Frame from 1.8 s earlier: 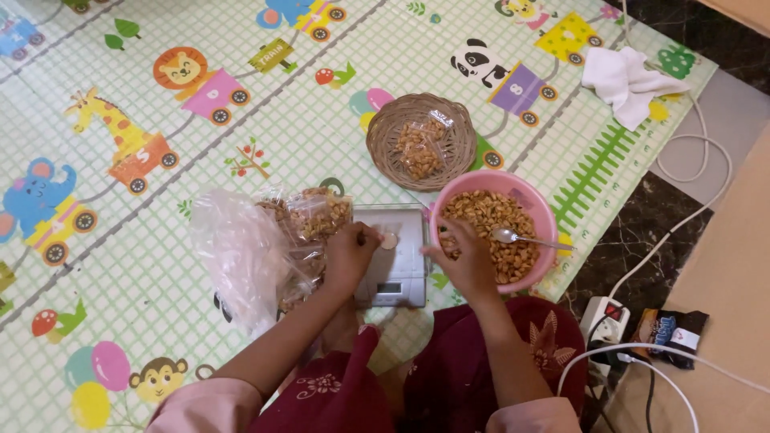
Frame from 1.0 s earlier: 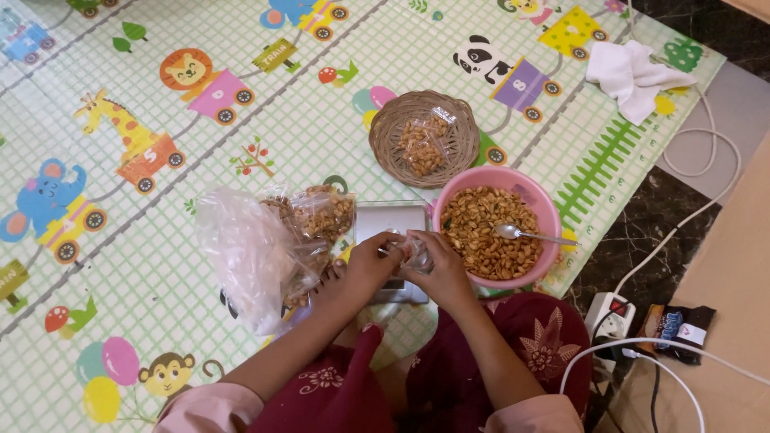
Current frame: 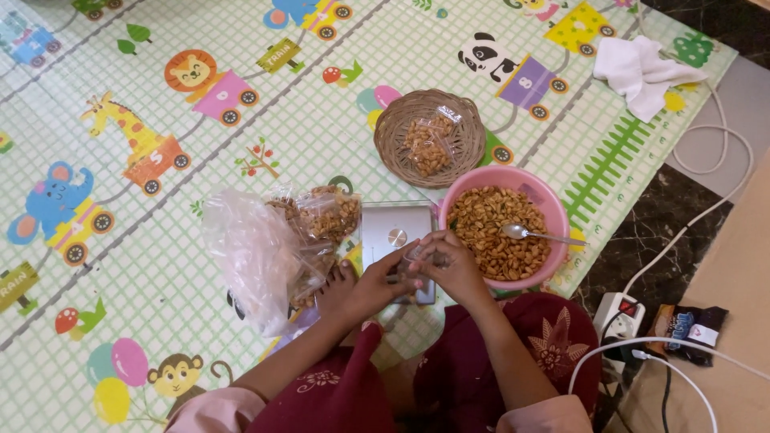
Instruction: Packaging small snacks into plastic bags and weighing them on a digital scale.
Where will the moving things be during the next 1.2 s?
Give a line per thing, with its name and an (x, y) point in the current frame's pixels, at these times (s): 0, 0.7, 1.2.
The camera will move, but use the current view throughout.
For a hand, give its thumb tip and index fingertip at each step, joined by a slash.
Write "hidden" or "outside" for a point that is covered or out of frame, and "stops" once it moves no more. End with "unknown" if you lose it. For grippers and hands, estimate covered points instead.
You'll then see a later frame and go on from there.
left hand: (424, 290)/(419, 243) (428, 284)/(429, 266) (423, 284)/(426, 263)
right hand: (413, 263)/(419, 260) (423, 278)/(433, 277) (431, 278)/(433, 278)

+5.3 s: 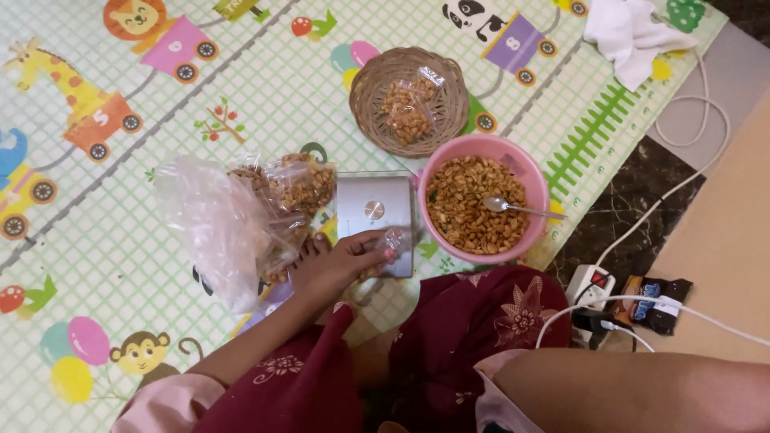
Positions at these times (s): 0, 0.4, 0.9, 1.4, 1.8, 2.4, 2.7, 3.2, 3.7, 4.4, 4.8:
small clear plastic bag: (387, 247) (379, 240) (384, 244) (382, 238) (382, 234) (386, 232) (386, 229) (380, 228) (376, 223) (364, 217) (364, 218)
metal spoon: (519, 209) (510, 206) (496, 199) (473, 186) (483, 172) (479, 183) (474, 185) (486, 186) stops
left hand: (390, 251)/(395, 233) (378, 240)/(383, 226) (386, 243)/(387, 227) (388, 248)/(384, 227) (386, 245)/(381, 224) (390, 247)/(384, 223) (389, 243)/(380, 218) (390, 239)/(381, 214) (385, 228)/(373, 206) (364, 238)/(332, 207) (361, 250)/(314, 216)

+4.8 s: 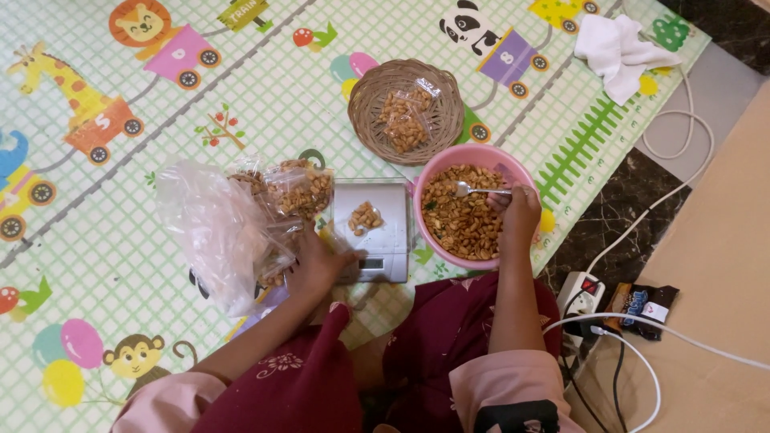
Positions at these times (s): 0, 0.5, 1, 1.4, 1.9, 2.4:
metal spoon: (484, 190) (484, 190) (487, 190) (482, 195) (481, 194) (459, 192)
left hand: (360, 254)/(312, 221) (354, 258)/(313, 223) (353, 252)/(327, 219) (361, 252)/(338, 217) (369, 239)/(336, 201) (375, 234)/(344, 197)
right hand: (521, 185)/(514, 186) (520, 186)/(511, 187) (522, 187)/(512, 187) (508, 187)/(498, 191) (512, 190)/(502, 190) (493, 183)/(481, 185)

